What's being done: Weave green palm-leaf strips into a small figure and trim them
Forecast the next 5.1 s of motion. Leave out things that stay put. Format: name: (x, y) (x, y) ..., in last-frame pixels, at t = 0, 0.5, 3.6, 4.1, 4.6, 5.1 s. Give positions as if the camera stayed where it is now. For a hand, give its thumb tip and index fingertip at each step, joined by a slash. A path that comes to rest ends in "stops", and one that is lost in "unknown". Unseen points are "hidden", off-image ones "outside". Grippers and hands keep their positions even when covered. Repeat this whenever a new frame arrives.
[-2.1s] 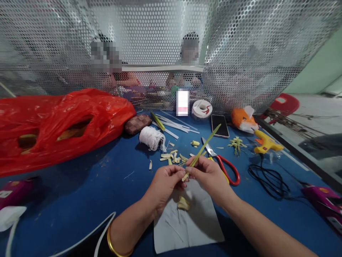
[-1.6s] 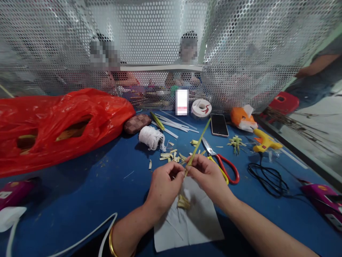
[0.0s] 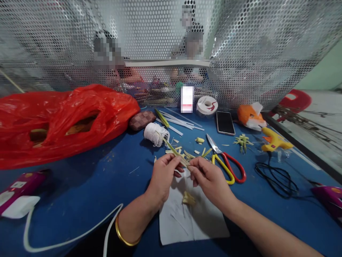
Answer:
long green leaf strip: (177, 153) (173, 149) (172, 160) (172, 160) hidden hidden
wide pale husk: hidden hidden (86, 115) (129, 123) (183, 148) (184, 160)
red plastic bag: (68, 124) (68, 124) (70, 127) (58, 125) stops
left hand: (183, 156)/(182, 162) (159, 143)/(154, 142) (90, 131)/(89, 129) (123, 143)/(122, 152) (195, 166)/(189, 159) (188, 159)/(186, 156)
right hand: (189, 166)/(190, 173) (190, 168)/(188, 174) (92, 96)/(87, 102) (141, 103)/(136, 114) (186, 170)/(193, 172) (190, 174)/(190, 171)

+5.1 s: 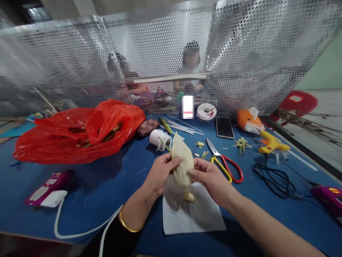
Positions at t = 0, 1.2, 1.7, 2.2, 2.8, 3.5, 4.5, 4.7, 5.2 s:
narrow pale husk strip: hidden hidden hidden hidden hidden (181, 171) (154, 154) (146, 147) (149, 150)
wide pale husk: (182, 160) (181, 157) (185, 156) (185, 153) (186, 156) (187, 159) (236, 142) (246, 138) (189, 153)
left hand: (185, 159)/(185, 157) (189, 166)/(186, 158) (186, 161)/(182, 160) (183, 158)/(181, 158) (190, 164)/(188, 164) (184, 156)/(185, 159) (159, 143)/(156, 147) (145, 138)/(144, 142) (149, 140)/(149, 146)
right hand: (187, 171)/(187, 170) (188, 171)/(189, 167) (191, 168)/(192, 165) (194, 167)/(194, 163) (191, 167)/(186, 161) (191, 172)/(187, 169) unknown

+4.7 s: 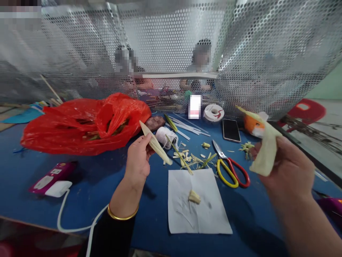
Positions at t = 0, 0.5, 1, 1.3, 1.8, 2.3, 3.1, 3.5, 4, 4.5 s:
narrow pale husk strip: (156, 143) (160, 147) (183, 154) (191, 156) (192, 151) (197, 149) (190, 156) (170, 159) (174, 164) (171, 165)
wide pale husk: (267, 142) (210, 151) (151, 160) stops
red and yellow scissors: (227, 163) (227, 163) (227, 163) (227, 163) (227, 163) (227, 163) (227, 163) (229, 161) (232, 157) (230, 165)
left hand: (156, 134)/(153, 138) (161, 136)/(160, 142) (189, 152)/(186, 155) (189, 153)/(183, 152) (173, 142)/(171, 144) (171, 142)/(170, 144) (178, 145)/(180, 146) (175, 143)/(176, 146) (185, 151)/(185, 152) (184, 148)/(184, 151)
right hand: (272, 136)/(267, 139) (163, 143)/(166, 148) (197, 164)/(200, 167) (212, 161)/(211, 163) (219, 156)/(220, 158) (226, 151)/(228, 150) (207, 165)/(208, 169) (223, 162)/(225, 159) (232, 160)/(234, 151) (220, 176)/(219, 153)

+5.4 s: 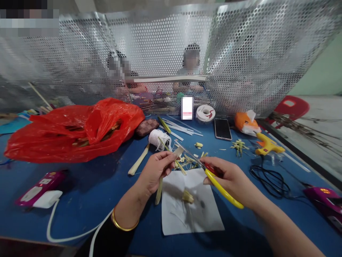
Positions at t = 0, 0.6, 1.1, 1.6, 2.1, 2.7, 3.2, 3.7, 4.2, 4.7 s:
narrow pale husk strip: (163, 171) (163, 171) (171, 174) (175, 174) (170, 175) (171, 168) (189, 166) (190, 167) (191, 170) (191, 170)
red and yellow scissors: (208, 172) (218, 163) (222, 162) stops
white paper sheet: (191, 201) (191, 201) (191, 201) (191, 201) (191, 201) (189, 212) (192, 212) stops
bent green leaf strip: hidden hidden (185, 164) (184, 173) (207, 149) (204, 155) stops
left hand: (180, 154)/(178, 160) (168, 144)/(167, 149) (172, 148)/(171, 152) (171, 148)/(170, 153) (167, 147)/(167, 151) (167, 148)/(166, 153) (189, 168)/(192, 161) (186, 166)/(187, 173) (191, 172)/(190, 172) (190, 169)/(190, 174)
right hand: (202, 178)/(198, 163) (220, 166)/(222, 164) (184, 183)/(179, 184) (186, 185)/(185, 187) (207, 158)/(205, 160) (177, 191)/(179, 196) (198, 169)/(194, 170) (200, 168)/(199, 164) (197, 165)/(198, 167) (198, 169)/(197, 170)

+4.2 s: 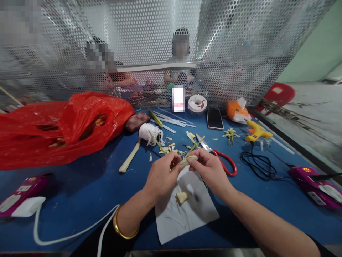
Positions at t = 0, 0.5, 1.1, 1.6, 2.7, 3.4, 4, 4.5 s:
narrow pale husk strip: (183, 163) (182, 163) (186, 165) (186, 163) hidden (174, 145) (167, 152) (168, 152)
left hand: (183, 165)/(181, 164) (181, 161)/(182, 167) (186, 168)/(184, 176) (189, 165)/(185, 172) (188, 172)/(183, 159) (175, 158)/(173, 164) (185, 161)/(185, 159) (184, 159)/(185, 159)
right hand: (188, 158)/(189, 159) (189, 161)/(188, 163) (186, 163)/(188, 168) (187, 161)/(188, 162) (184, 167)/(185, 171) (190, 154)/(190, 158) (187, 160)/(186, 164) (185, 162)/(188, 166)

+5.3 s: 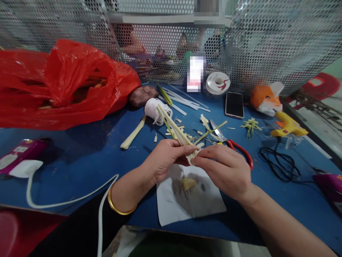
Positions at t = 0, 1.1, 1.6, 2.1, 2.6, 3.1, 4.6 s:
narrow pale husk strip: (177, 132) (184, 127) (181, 130) (182, 129) (185, 129) (185, 130) (187, 131)
right hand: (199, 160)/(190, 165) (199, 151)/(204, 155) (203, 152)/(198, 154) (202, 152)/(197, 156) (201, 151)/(201, 153) (205, 151)/(199, 157) (207, 152)/(196, 157)

